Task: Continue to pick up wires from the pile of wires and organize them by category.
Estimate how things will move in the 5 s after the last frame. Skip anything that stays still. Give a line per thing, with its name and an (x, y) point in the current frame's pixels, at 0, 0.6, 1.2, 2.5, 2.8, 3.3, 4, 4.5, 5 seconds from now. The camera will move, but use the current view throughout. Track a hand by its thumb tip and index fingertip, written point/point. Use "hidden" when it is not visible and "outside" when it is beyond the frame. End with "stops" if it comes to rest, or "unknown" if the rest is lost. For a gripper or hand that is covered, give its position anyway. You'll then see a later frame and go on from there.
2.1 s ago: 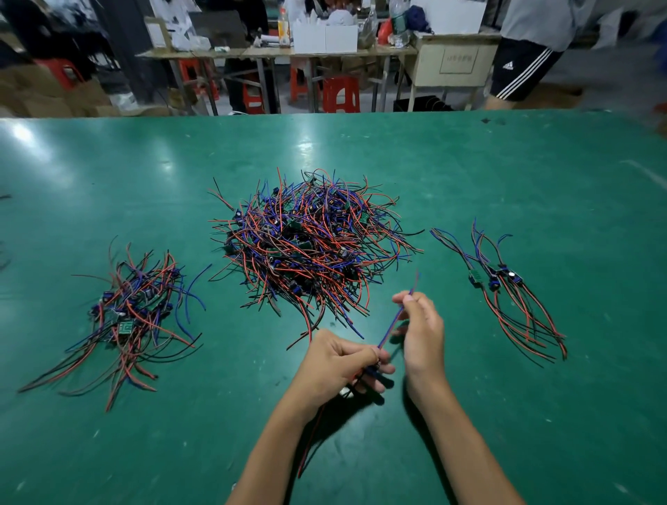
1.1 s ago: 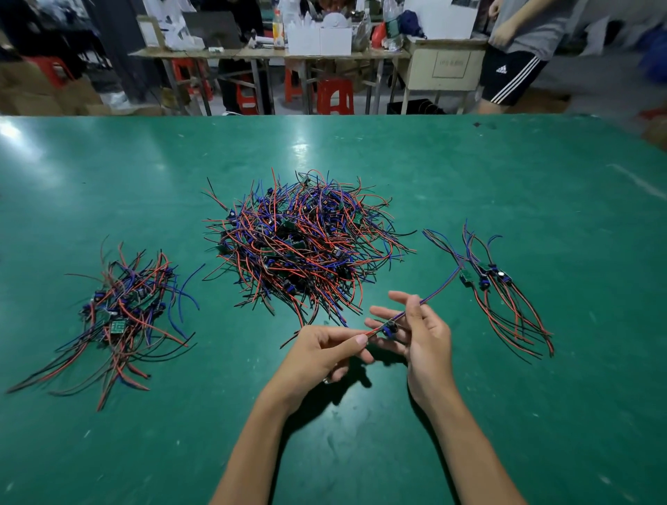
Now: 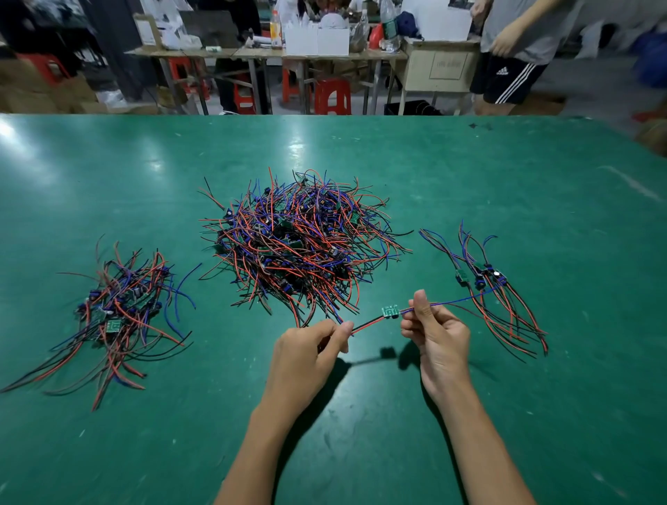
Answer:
small circuit board with red, black and blue wires: (391, 311) (425, 308) (486, 278) hidden hidden hidden hidden hidden hidden
small circuit board with red, black and blue wires: hidden hidden hidden (362, 323) (368, 315) (401, 324) (371, 355) (374, 357) (368, 363)
left hand: (346, 324)/(337, 353) (359, 329)/(355, 337) (326, 310)/(337, 313) (350, 314)/(343, 305) (313, 304)/(307, 299) (345, 323)/(317, 293) (370, 343)/(385, 340) (376, 337)/(377, 353) (391, 354)/(380, 367)
right hand: (418, 295)/(411, 308) (437, 271)/(423, 264) (388, 260)/(385, 237) (400, 315)/(382, 323) (411, 309)/(390, 315) (424, 300)/(405, 294) (380, 317)/(365, 320) (381, 320)/(362, 325) (432, 302)/(430, 303)

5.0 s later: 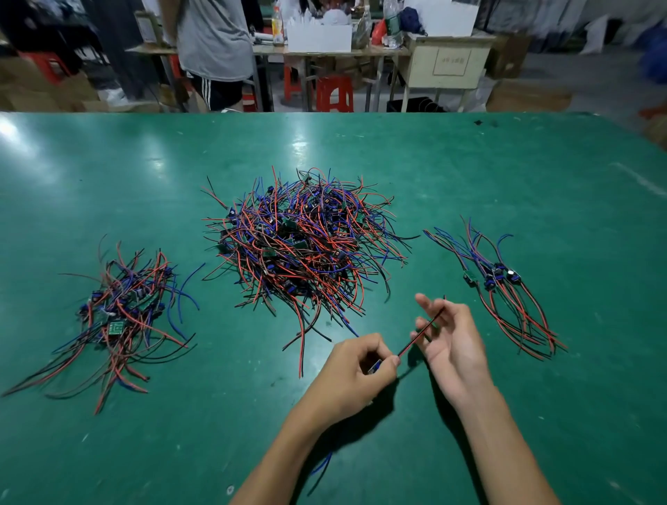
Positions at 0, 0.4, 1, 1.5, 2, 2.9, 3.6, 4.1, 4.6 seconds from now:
small circuit board with red, black and blue wires: (375, 367) (369, 361) (355, 324) (407, 339) (377, 346) (379, 364) (398, 332) (389, 313) (400, 323)
left hand: (399, 358)/(388, 371) (379, 334)/(388, 341) (350, 310)/(348, 318) (372, 332)/(378, 326) (378, 339)/(395, 339) (398, 356)/(403, 363) (370, 347)/(379, 336) (340, 338)/(355, 351) (370, 336)/(368, 320)
right hand: (440, 304)/(438, 305) (428, 296)/(400, 296) (377, 320)/(371, 329) (412, 314)/(403, 329) (381, 321)/(371, 324) (453, 307)/(451, 308) (428, 298)/(417, 300) (429, 316)/(441, 298) (439, 306)/(436, 291)

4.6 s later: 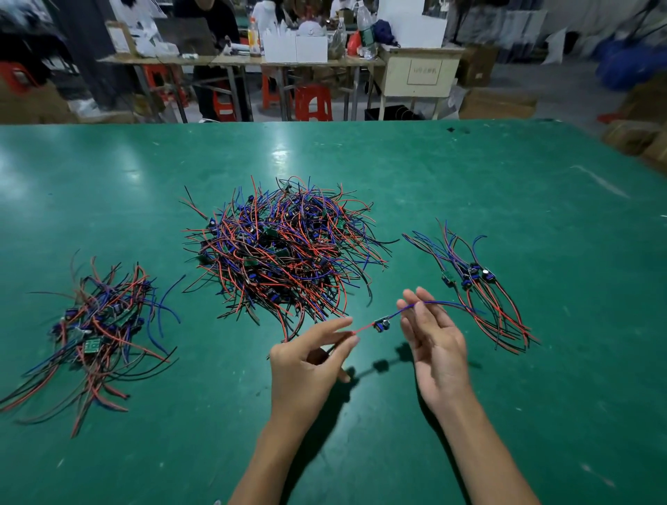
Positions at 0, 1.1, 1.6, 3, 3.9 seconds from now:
small circuit board with red, black and blue wires: (381, 325) (466, 281) hidden hidden hidden
small circuit board with red, black and blue wires: hidden (361, 280) (332, 332) (362, 334) (355, 324)
left hand: (353, 339)/(350, 323) (327, 328)/(330, 324) (331, 315)/(344, 314) (356, 342)/(360, 331) (348, 329)/(357, 321)
right hand: (418, 306)/(415, 292) (365, 275)/(370, 291) (329, 361)/(342, 366) (369, 324)/(369, 300) (368, 316)/(354, 321)

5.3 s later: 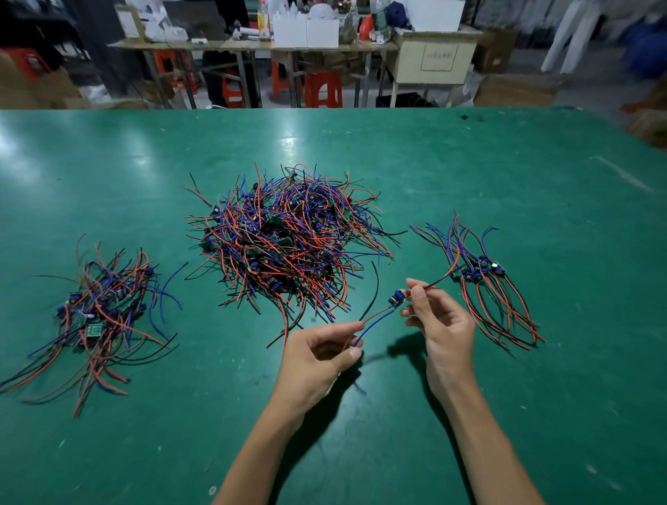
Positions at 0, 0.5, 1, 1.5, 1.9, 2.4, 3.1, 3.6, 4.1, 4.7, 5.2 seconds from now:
small circuit board with red, black and blue wires: (397, 299) (396, 304) (363, 336) (358, 353) (349, 356) (356, 358) (361, 368) (350, 359) (322, 324) (355, 313) (387, 336)
left hand: (357, 353)/(361, 327) (365, 357)/(368, 344) (361, 326)/(370, 315) (363, 338)/(365, 342) (358, 325)/(359, 340) (363, 333)/(365, 340) (377, 350)/(381, 359) (361, 334)/(374, 337) (315, 307)/(326, 297) (320, 306)/(326, 300) (291, 295)/(308, 289)
right hand: (417, 287)/(409, 288) (412, 288)/(405, 285) (368, 314)/(359, 315) (367, 315)/(362, 304) (370, 315)/(370, 323) (364, 315)/(350, 324) (407, 294)/(391, 292) (404, 287)/(392, 274) (329, 351)/(334, 320) (379, 303)/(369, 306) (384, 313)/(378, 318)

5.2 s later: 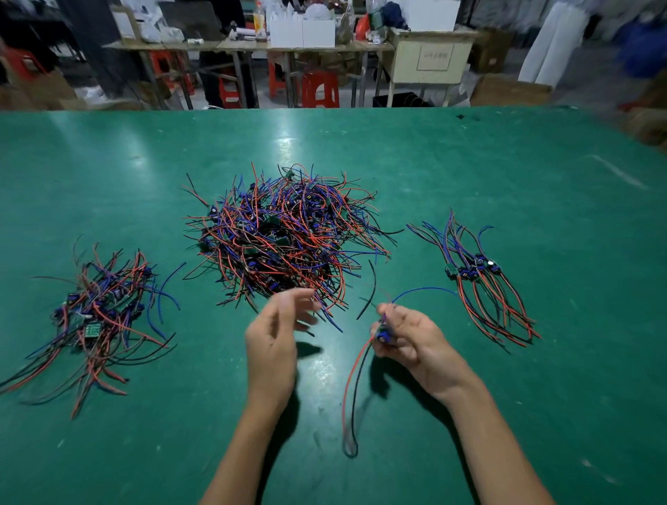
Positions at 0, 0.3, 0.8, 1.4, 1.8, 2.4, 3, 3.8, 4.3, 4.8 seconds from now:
small circuit board with red, black and blue wires: (385, 333) (360, 349) (353, 353) (354, 359) (353, 361) (349, 350) (345, 344) (345, 350) (333, 351) (331, 349)
left hand: (289, 294)/(306, 288) (356, 335)/(366, 328) (354, 336)/(358, 336) (359, 340)/(368, 341) (361, 343)/(370, 340) (355, 331)/(366, 331) (349, 327)/(359, 323) (367, 341)/(367, 351) (359, 344)/(358, 352) (352, 339)/(350, 347)
right hand: (381, 311)/(376, 316) (361, 321)/(360, 330) (362, 319)/(361, 320) (360, 325)/(372, 338) (358, 331)/(376, 333) (359, 317)/(349, 320) (364, 309)/(354, 314) (413, 298)/(399, 298) (412, 295)/(398, 293) (419, 291)/(405, 292)

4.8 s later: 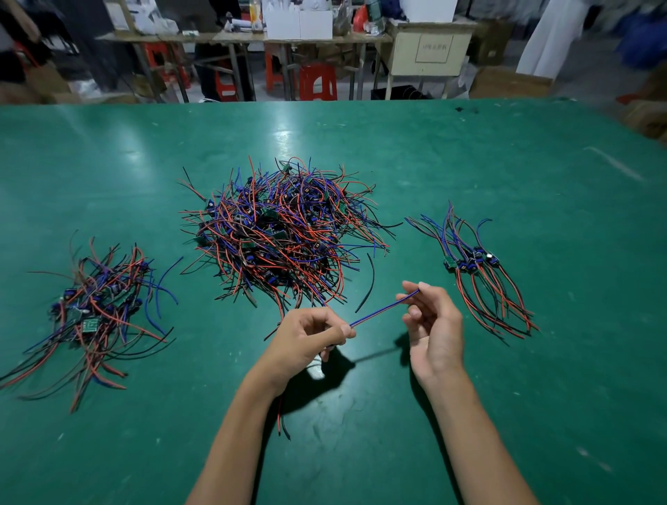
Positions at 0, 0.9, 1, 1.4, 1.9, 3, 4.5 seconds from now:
small circuit board with red, black and blue wires: (329, 342) (387, 305) (394, 304) (460, 258) hidden hidden hidden
small circuit board with red, black and blue wires: hidden hidden hidden hidden hidden (315, 292) (341, 308)
left hand: (351, 332)/(349, 339) (330, 317)/(337, 319) (327, 310)/(333, 318) (325, 300)/(335, 316) (308, 293)/(325, 309) (176, 294)/(156, 260) (330, 303)/(340, 303)
right hand: (417, 284)/(403, 285) (411, 281)/(394, 283) (415, 280)/(398, 283) (468, 227)/(447, 235) (408, 236)/(418, 233) (326, 297)/(331, 296) (344, 317)/(336, 350)

